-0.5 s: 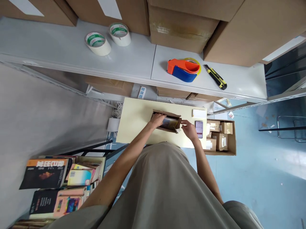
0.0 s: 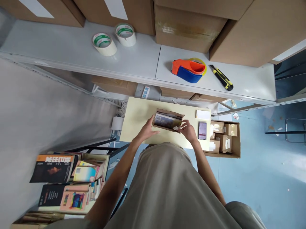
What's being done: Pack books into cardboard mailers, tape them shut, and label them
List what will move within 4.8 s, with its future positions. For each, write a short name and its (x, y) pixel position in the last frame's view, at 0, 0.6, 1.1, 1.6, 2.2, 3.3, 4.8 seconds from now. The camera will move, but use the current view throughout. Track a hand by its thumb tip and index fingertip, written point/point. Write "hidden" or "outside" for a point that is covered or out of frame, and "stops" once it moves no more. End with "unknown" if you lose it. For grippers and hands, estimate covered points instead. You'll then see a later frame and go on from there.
small brown cardboard mailer box: (169, 121) (169, 122) (169, 123) (174, 124) (173, 123) (181, 120) (181, 120)
orange and blue tape dispenser: (189, 70) (189, 70) (189, 70) (189, 70) (189, 70) (179, 92) (161, 135)
left hand: (160, 130)/(153, 114) (158, 126)/(153, 110) (158, 123)/(159, 119) (162, 124)/(164, 120) (162, 125)/(164, 118) (167, 112)/(172, 108) (146, 127)/(150, 129)

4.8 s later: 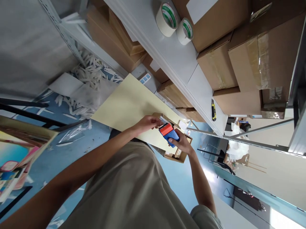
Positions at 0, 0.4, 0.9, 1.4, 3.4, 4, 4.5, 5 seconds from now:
orange and blue tape dispenser: (169, 134) (178, 137) (175, 127) (173, 125) (175, 132) (190, 137) (184, 138) (179, 136)
left hand: (165, 123)/(161, 126) (155, 118)/(152, 120) (156, 117)/(155, 120) (155, 119)/(156, 120) (161, 124)/(159, 124) (160, 121)/(157, 121) (160, 121)/(157, 121) (161, 122)/(158, 124)
right hand: (168, 139)/(171, 135) (174, 140)/(178, 139) (170, 128)/(177, 131) (167, 125)/(176, 129) (172, 133)/(173, 130) (188, 139)/(187, 140) (183, 139)/(183, 138) (176, 137)/(177, 135)

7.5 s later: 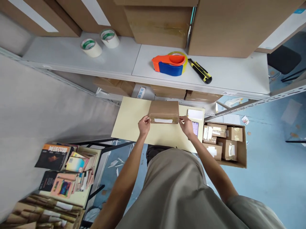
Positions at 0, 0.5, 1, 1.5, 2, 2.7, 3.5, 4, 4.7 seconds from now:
white adhesive label: (195, 114) (195, 114) (195, 114) (194, 113) (195, 113) (185, 109) (182, 107) (178, 117) (181, 123)
left hand: (150, 118)/(151, 115) (154, 123)/(154, 116) (188, 118)/(188, 115) (189, 117)/(188, 113) (187, 114)/(187, 115) (183, 105)/(181, 105) (179, 102)/(179, 105) (171, 113)/(168, 119) (166, 135)/(165, 135)
right hand: (179, 118)/(178, 118) (187, 124)/(187, 123) (200, 117)/(200, 117) (200, 117)/(201, 115) (202, 114)/(200, 117) (188, 107)/(188, 113) (188, 108)/(187, 114) (191, 109)/(185, 119) (188, 123)/(191, 129)

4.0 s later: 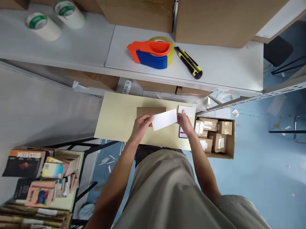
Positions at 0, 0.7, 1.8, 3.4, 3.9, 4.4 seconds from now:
white adhesive label: (164, 119) (164, 130) (165, 156) (88, 122) (85, 121) (101, 122)
left hand: (155, 116)/(153, 122) (147, 145)/(148, 143) (141, 153)/(142, 153) (87, 122)/(90, 122) (82, 108)/(80, 105) (91, 100)/(92, 98)
right hand: (179, 110)/(173, 119) (172, 131)/(177, 135) (171, 148)/(175, 146) (88, 125)/(94, 128) (87, 125)/(95, 129) (103, 130)/(111, 135)

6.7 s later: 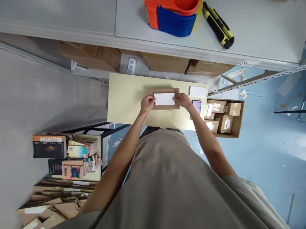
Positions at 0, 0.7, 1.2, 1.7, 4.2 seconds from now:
small brown cardboard mailer box: (166, 99) (166, 99) (166, 99) (166, 99) (160, 105)
white adhesive label: (164, 99) (164, 99) (164, 99) (163, 100) (160, 104)
left hand: (156, 98)/(156, 100) (155, 98)/(156, 100) (155, 98)/(155, 100) (155, 98)/(155, 100) (150, 116)/(149, 109)
right hand: (174, 98)/(174, 100) (174, 99)/(174, 100) (172, 99)/(173, 98) (165, 97)/(166, 97) (171, 113)/(173, 111)

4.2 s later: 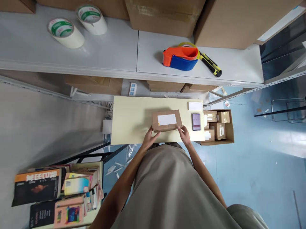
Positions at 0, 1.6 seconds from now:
small brown cardboard mailer box: (167, 120) (218, 143)
white adhesive label: (167, 120) (217, 135)
left hand: (160, 132)/(157, 126) (209, 145)/(204, 149)
right hand: (179, 126)/(179, 124) (234, 144)/(231, 144)

